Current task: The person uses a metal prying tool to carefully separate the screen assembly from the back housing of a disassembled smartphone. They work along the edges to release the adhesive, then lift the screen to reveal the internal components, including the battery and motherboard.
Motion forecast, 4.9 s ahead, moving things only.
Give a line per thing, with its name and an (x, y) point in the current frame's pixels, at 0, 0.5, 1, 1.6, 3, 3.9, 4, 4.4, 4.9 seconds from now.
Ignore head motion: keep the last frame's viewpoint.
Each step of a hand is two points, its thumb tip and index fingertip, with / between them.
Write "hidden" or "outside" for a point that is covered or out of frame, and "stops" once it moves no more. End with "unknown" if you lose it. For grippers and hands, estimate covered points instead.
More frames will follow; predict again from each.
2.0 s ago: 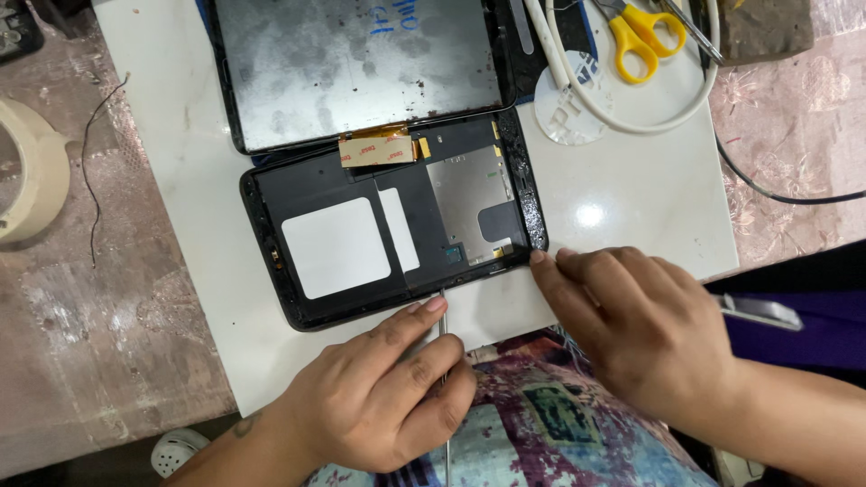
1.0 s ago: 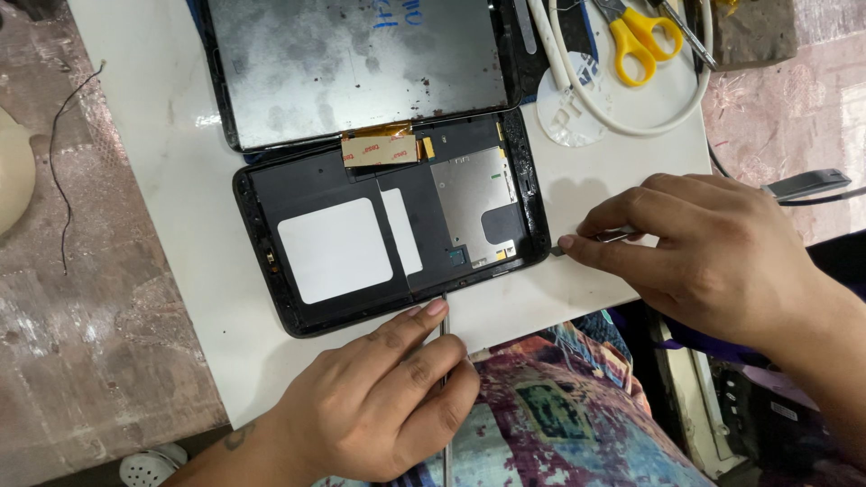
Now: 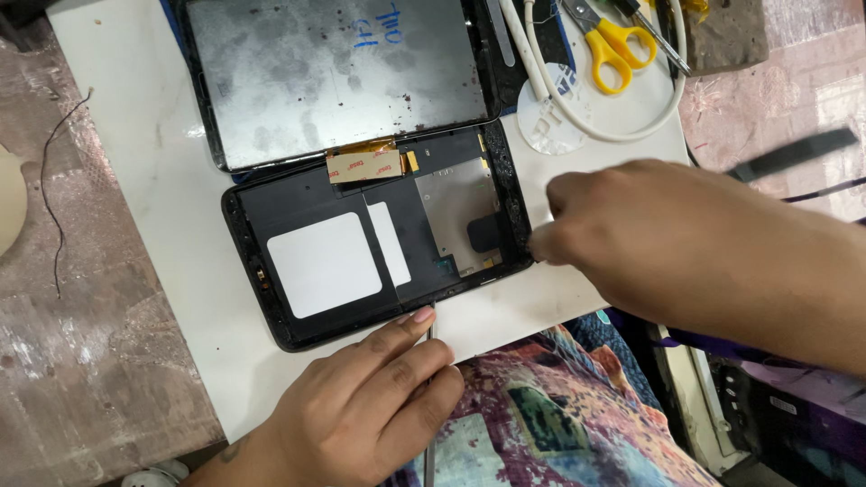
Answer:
black phone back housing: (379, 235) (376, 235) (382, 239) (385, 237) (387, 238) (389, 250) (396, 249) (400, 249) (400, 243)
curved-tip steel tweezers: (432, 403) (429, 401) (433, 405) (452, 407) (452, 412) (462, 416) (465, 415) (463, 415) (440, 424)
long steel tweezers: (751, 168) (697, 255) (703, 264) (755, 281) hidden (625, 221) (610, 225) (590, 233) (590, 233)
small thin metal prying blade: (542, 252) (540, 252) (554, 242) (548, 220) (556, 222) hidden hidden hidden hidden
left hand: (445, 382)/(446, 368) (448, 379)/(445, 361) (454, 379)/(451, 361) (469, 373)/(467, 356) (476, 377)/(469, 357) (482, 380)/(470, 362) (485, 378)/(470, 364) (484, 366)/(463, 359) (464, 391)/(457, 369)
right hand: (602, 262)/(567, 254) (590, 272)/(550, 249) (593, 266)/(571, 242) (573, 244)/(573, 220) (564, 216)/(557, 229) (511, 273)/(488, 244) (509, 273)/(493, 252) (519, 269)/(506, 250) (529, 263)/(507, 243)

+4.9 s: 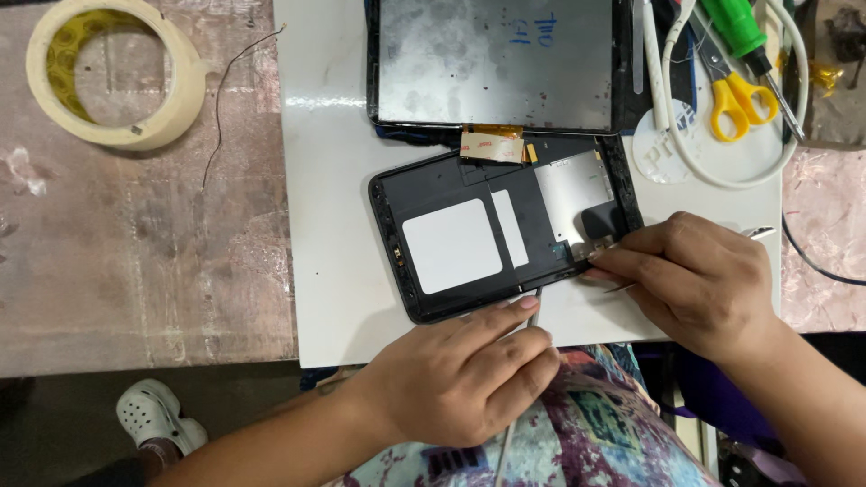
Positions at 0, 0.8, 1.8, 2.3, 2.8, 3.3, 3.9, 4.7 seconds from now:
curved-tip steel tweezers: (517, 399) (390, 290) (518, 402) (501, 402) (496, 414) (509, 416) (513, 417) (483, 401)
long steel tweezers: (690, 260) (681, 260) (680, 266) (646, 224) (605, 172) (635, 276) hidden hidden
left hand: (546, 375)/(543, 353) (445, 303)/(455, 283) (525, 365)/(528, 359) (509, 362)/(509, 360) (506, 366)/(501, 360) (519, 381)/(521, 345) (517, 383)/(529, 350) (513, 378)/(520, 344)
right hand: (615, 277)/(604, 252) (605, 269)/(597, 251) (599, 290)/(592, 252) (551, 280)/(487, 250) (505, 302)/(460, 269) (527, 331)/(468, 291) (524, 341)/(479, 313) (579, 229)/(529, 182)

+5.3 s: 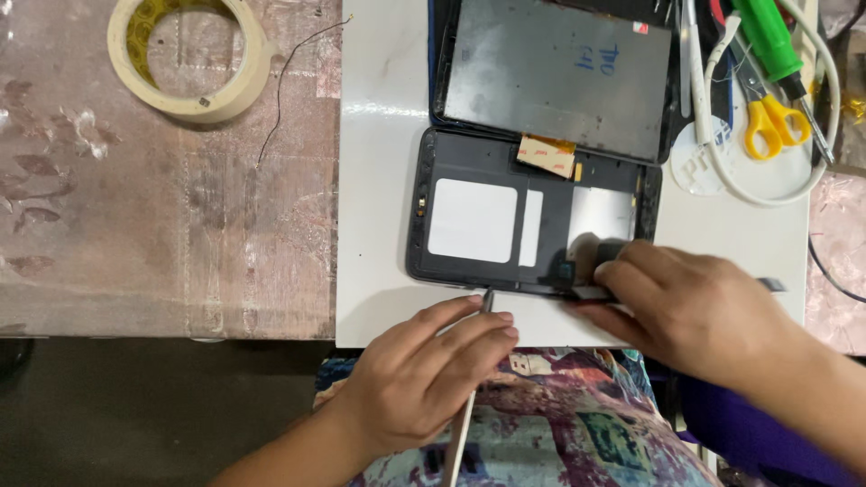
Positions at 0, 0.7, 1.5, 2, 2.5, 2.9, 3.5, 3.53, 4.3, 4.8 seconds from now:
black phone back housing: (533, 216) (469, 247) (478, 259) (478, 199) (508, 160) (508, 166) (511, 166) stops
silver-backed screen assembly: (555, 76) (576, 156) (603, 158) (616, 155) (654, 189) (653, 208) stops
curved-tip steel tweezers: (468, 392) (319, 363) (340, 391) (317, 296) (346, 43) (381, 96) (396, 158) (395, 158) (390, 180) (391, 188)
long steel tweezers: (704, 287) (611, 197) (496, 85) outside (576, 11) outside outside outside outside outside
small thin metal prying blade: hidden hidden (381, 137) (423, 27) (447, 18) (465, 12) (492, 2) (492, 1) hidden hidden
left hand: (501, 373)/(506, 328) (360, 315)/(375, 307) (376, 336)/(389, 324) (367, 246)/(384, 231) (391, 81)/(397, 80) (415, 109)/(420, 93) (402, 160)/(432, 121) (401, 160)/(433, 122) (408, 167)/(425, 138) (405, 162)/(427, 141)
right hand: (581, 313)/(616, 288) (496, 353)/(487, 320) (394, 183)/(383, 136) (428, 83)/(420, 32) (522, 33)/(534, 12) (530, 48)/outside outside outside (548, 9)/outside (546, 9)/outside

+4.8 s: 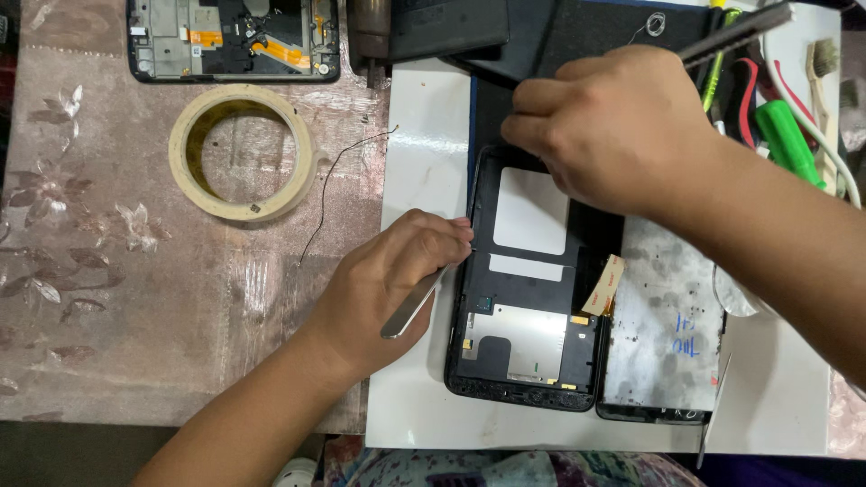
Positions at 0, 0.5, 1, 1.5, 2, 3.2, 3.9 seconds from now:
curved-tip steel tweezers: (421, 291) (430, 304) (411, 255) (416, 265) (472, 272) (456, 243) (468, 263)
long steel tweezers: (704, 47) (669, 52) (639, 225) (572, 241) (570, 232) (568, 15) hidden
left hand: (433, 266)/(454, 253) (446, 273)/(466, 261) (444, 250)/(447, 241) (442, 253)/(456, 239) (470, 256)/(473, 242) (446, 248)/(469, 222) (451, 256)/(474, 230)
right hand: (553, 143)/(524, 135) (528, 136)/(523, 125) (546, 283)/(498, 258) (502, 309)/(471, 269) (495, 304)/(481, 271) (532, 140)/(494, 141) (504, 161)/(505, 150)

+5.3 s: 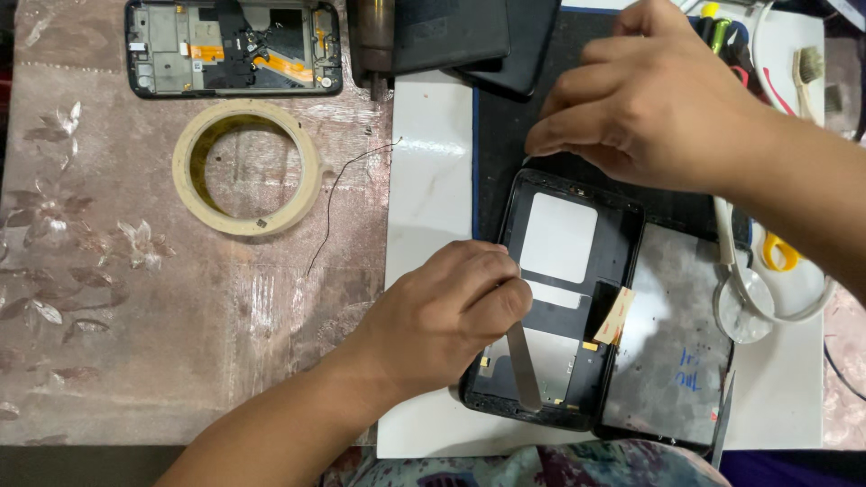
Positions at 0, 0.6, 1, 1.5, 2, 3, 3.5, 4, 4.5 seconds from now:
black phone back housing: (552, 298) (556, 297) (559, 294) (567, 297) (569, 282) (594, 251) (605, 237) (602, 233) (603, 241)
silver-backed screen assembly: (674, 338) (674, 338) (674, 338) (674, 338) (682, 383) (634, 387) (612, 389) (607, 384) (594, 382)
curved-tip steel tweezers: (518, 345) (517, 347) (513, 350) (489, 299) (506, 188) (575, 129) (609, 99) (619, 97) (616, 127)
long steel tweezers: hidden (709, 46) (735, 95) (832, 330) (797, 423) (853, 431) outside outside outside
small thin metal prying blade: (526, 160) (538, 155) (545, 153) hidden hidden hidden hidden hidden (735, 156)
round clear plastic disc with lettering: (746, 307) (746, 307) (746, 307) (746, 307) (746, 307) (775, 372) (791, 405) (792, 350) (792, 350)
straight gray metal tweezers: (724, 417) (724, 417) (724, 417) (724, 417) (679, 486) (711, 474) outside hidden hidden
left hand: (513, 310)/(524, 293) (515, 310)/(522, 290) (491, 297)/(517, 285) (494, 280)/(516, 256) (522, 207)/(527, 204) unknown
right hand: (560, 148)/(542, 150) (563, 154)/(546, 153) (570, 158)/(567, 135) (736, 445)/(689, 354) outside/(674, 458) (679, 482)/(672, 425) (802, 433)/(799, 413) (845, 268)/outside (770, 162)/(762, 154)

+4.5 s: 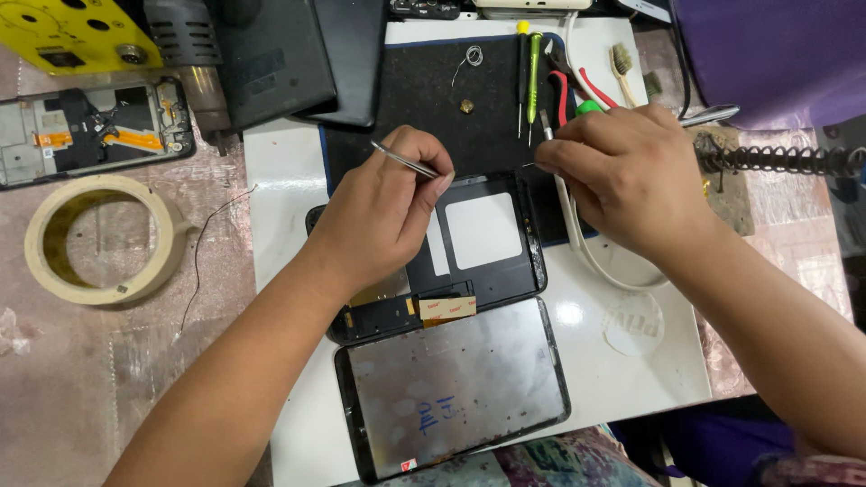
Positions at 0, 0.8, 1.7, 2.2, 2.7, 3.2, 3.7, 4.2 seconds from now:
curved-tip steel tweezers: (409, 161) (416, 169) (417, 160) (421, 162) (424, 162) (415, 168) (402, 176) (398, 184)
long steel tweezers: (670, 126) (636, 50) (640, 76) (602, 57) (601, 56) (617, 53) hidden hidden
small thin metal prying blade: (529, 165) hidden hidden (508, 169) (508, 172) (509, 174) hidden hidden
right hand: (556, 165)/(545, 160) (537, 158)/(516, 157) (549, 167)/(514, 159) (525, 163)/(518, 161) (513, 169)/(518, 172) (515, 166)/(521, 169) (587, 224)/(597, 193) (585, 233)/(585, 199)

